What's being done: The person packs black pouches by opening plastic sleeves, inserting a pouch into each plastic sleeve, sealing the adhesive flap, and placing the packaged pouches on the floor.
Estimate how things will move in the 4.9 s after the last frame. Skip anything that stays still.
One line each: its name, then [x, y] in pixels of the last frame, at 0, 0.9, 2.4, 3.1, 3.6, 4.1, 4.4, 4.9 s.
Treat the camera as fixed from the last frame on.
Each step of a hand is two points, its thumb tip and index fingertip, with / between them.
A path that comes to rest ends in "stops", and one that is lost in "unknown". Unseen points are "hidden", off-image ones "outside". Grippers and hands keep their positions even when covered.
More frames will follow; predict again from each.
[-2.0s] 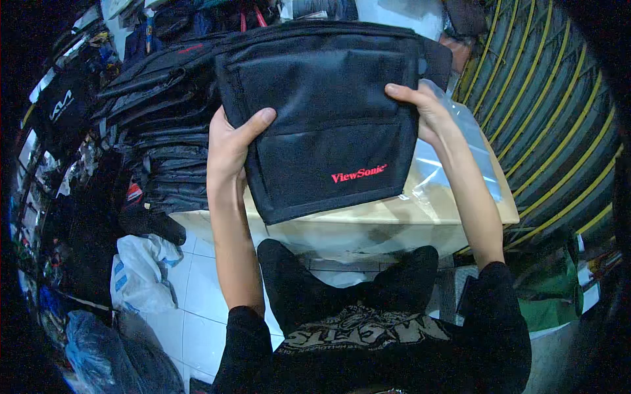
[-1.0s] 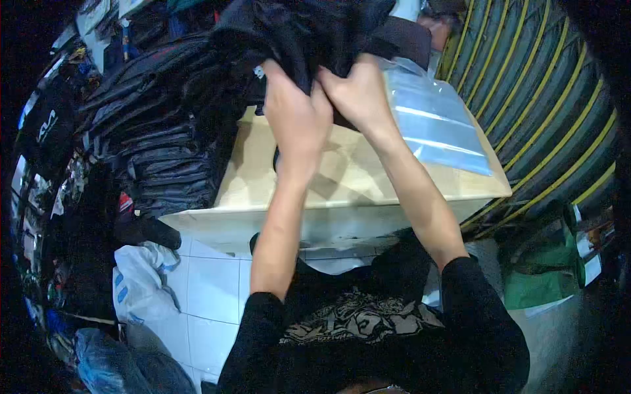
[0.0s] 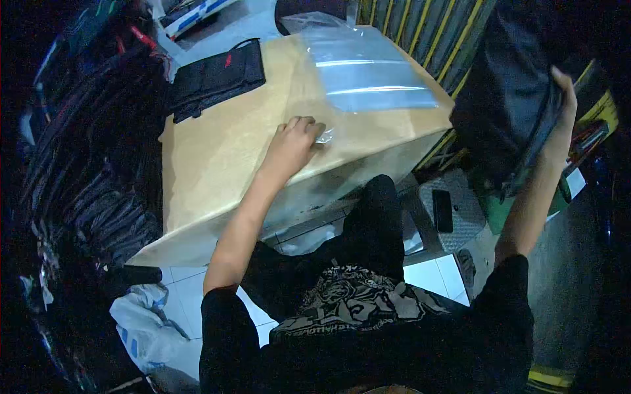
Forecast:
black ViewSonic pouch: [511, 98] [409, 136] [354, 144] [355, 136] [377, 127] [342, 99] [327, 92] [328, 106]
clear plastic sleeve: [330, 81] [338, 66] [309, 85] [320, 89] [346, 105] [338, 112] [336, 127] [337, 129]
left hand: [318, 145]/[320, 128] [328, 92]/[331, 83] [342, 161]/[341, 143] [330, 163]/[330, 148] [397, 121]/[394, 114] [395, 139]/[412, 115] [392, 194]/[408, 169] [336, 213]/[356, 189]
right hand: [554, 67]/[539, 60] [413, 148]/[436, 140] [367, 97]/[384, 72] [438, 198]/[444, 193] [392, 167]/[390, 159] [368, 127]/[362, 120] [350, 114]/[341, 113] [373, 158]/[363, 150]

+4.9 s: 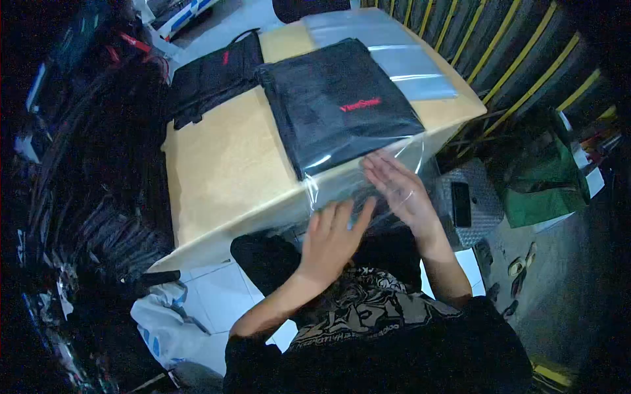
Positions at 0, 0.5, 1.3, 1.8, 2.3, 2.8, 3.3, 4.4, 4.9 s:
black ViewSonic pouch: [337, 106] [337, 106] [345, 133] [268, 269] [225, 363] [283, 384] outside hidden hidden
clear plastic sleeve: [347, 133] [345, 154] [351, 169] [305, 266] [250, 348] [288, 367] outside hidden hidden
clear plastic sleeve: [392, 54] [392, 54] [392, 54] [392, 54] [392, 54] [392, 54] [392, 54] [392, 54] [376, 59]
left hand: [350, 225]/[370, 200] [311, 270]/[306, 247] [298, 219]/[306, 221] [258, 355]/[250, 339] [263, 384]/[263, 376] outside/[285, 391] outside [304, 215]/[305, 205] [343, 93]/[343, 81]
right hand: [388, 163]/[377, 152] [398, 220]/[379, 205] [422, 177]/[417, 181] [425, 253]/[405, 219] [229, 310]/[240, 315] [249, 294]/[254, 298] [255, 300]/[257, 304] [357, 110]/[353, 96] [390, 89]/[390, 84]

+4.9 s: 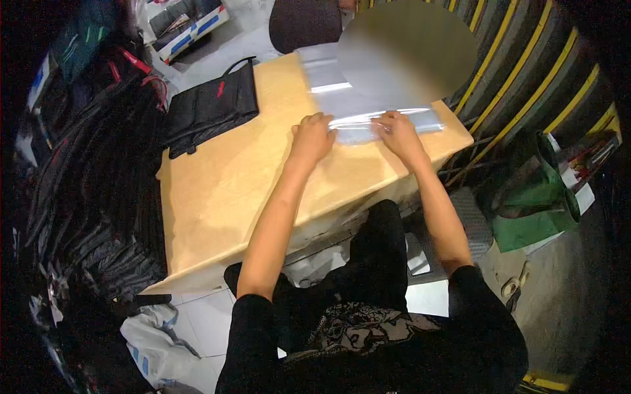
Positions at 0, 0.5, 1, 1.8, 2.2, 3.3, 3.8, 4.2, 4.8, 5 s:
clear plastic sleeve: [363, 97] [363, 91] [365, 89] [362, 93] [363, 91] [366, 165] [315, 196] [303, 236] [301, 220] [290, 229]
left hand: [330, 131]/[331, 119] [342, 122]/[346, 112] [345, 118]/[345, 108] [297, 132]/[296, 122] [320, 226]/[318, 223] [312, 141]/[318, 140] [276, 182]/[296, 143] [248, 239]/[265, 188] [239, 222]/[234, 214] [308, 243]/[309, 241]
right hand: [376, 126]/[377, 120] [383, 114]/[384, 114] [361, 119]/[359, 110] [363, 113]/[361, 110] [366, 100]/[370, 95] [369, 269]/[367, 262] [362, 149]/[356, 89] [338, 223]/[328, 215] [344, 214]/[355, 215] [319, 249]/[344, 238]

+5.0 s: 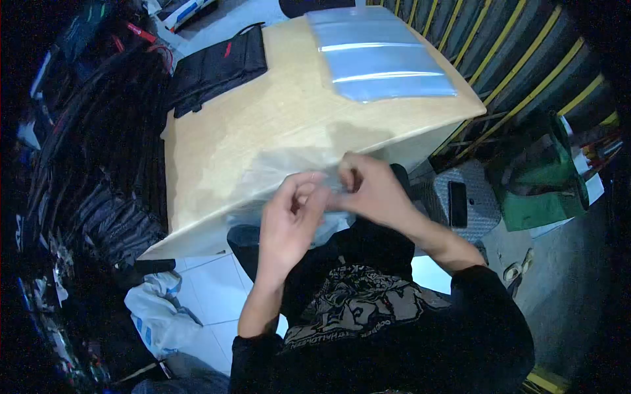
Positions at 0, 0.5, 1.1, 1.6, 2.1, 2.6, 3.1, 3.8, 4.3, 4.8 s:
clear plastic sleeve: [296, 182] [334, 215] [294, 52] [308, 95] [298, 109] [307, 113] [303, 106] [328, 75] [360, 107] [306, 131]
left hand: [315, 188]/[316, 187] [262, 218]/[263, 209] [239, 94]/[230, 101] [318, 73]/[316, 70] [244, 29]/[273, 28] [249, 24]/[275, 28] [273, 27]/[290, 28] [327, 7]/outside [370, 22]/outside [232, 47]/[228, 45]
right hand: [326, 197]/[353, 187] [395, 148]/[413, 141] [325, 41]/[316, 28] [305, 148]/[295, 137] [356, 197]/[352, 183] [341, 250]/[340, 240] [339, 40]/[337, 39] [350, 28]/[359, 37] [359, 38]/[366, 34] [318, 27]/[328, 23]

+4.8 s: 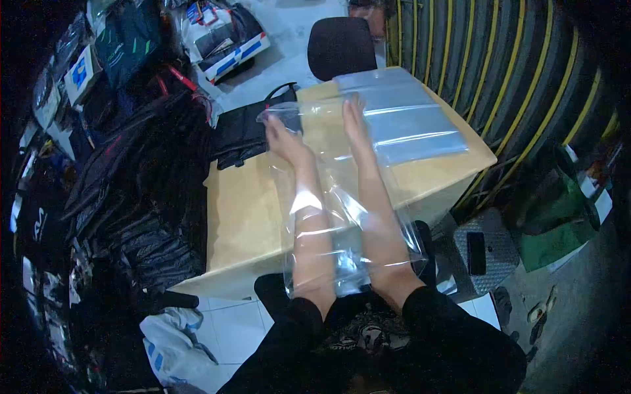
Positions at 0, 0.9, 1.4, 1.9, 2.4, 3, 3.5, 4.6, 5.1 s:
clear plastic sleeve: [337, 192] [341, 192] [337, 188] [362, 165] [377, 134] [384, 133] stops
black ViewSonic pouch: [251, 130] [251, 130] [251, 130] [251, 130] [251, 130] [251, 130] [250, 130] [262, 128] [266, 141]
left hand: [275, 115]/[271, 112] [292, 115]/[274, 104] [282, 113]/[277, 109] [317, 88]/[322, 87] [376, 143]/[372, 136] [307, 220]/[315, 210] [249, 217]/[251, 207] [237, 176]/[240, 177] [223, 167]/[230, 176]
right hand: [346, 100]/[354, 94] [354, 114]/[370, 105] [336, 132]/[348, 115] [336, 192]/[380, 152] [360, 105]/[395, 86] [295, 186]/[293, 168] [262, 138]/[264, 133] [283, 99]/[280, 94] [297, 145]/[283, 140]

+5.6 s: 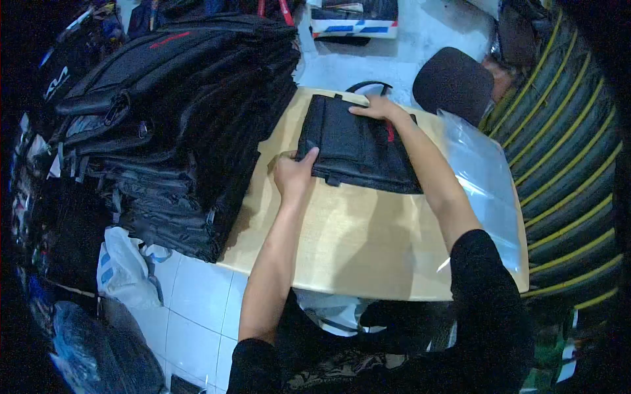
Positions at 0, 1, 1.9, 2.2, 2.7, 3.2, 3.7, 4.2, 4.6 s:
clear plastic sleeve: [473, 202] [473, 202] [473, 202] [473, 202] [466, 205] [463, 200] [441, 198] [414, 180] [396, 181]
black ViewSonic pouch: [357, 146] [406, 93] [573, 174] [561, 269] [548, 346] [470, 356] [486, 335] [451, 301] [424, 293]
left hand: [315, 150]/[303, 158] [336, 81]/[299, 49] [564, 200]/[580, 150] [571, 298]/[605, 236] [437, 268]/[444, 263] [475, 272]/[479, 268] [483, 297]/[496, 297] [438, 292]/[450, 292] [410, 288]/[418, 278]
right hand: [349, 114]/[362, 101] [487, 77]/[475, 62] [573, 236]/[599, 179] unknown

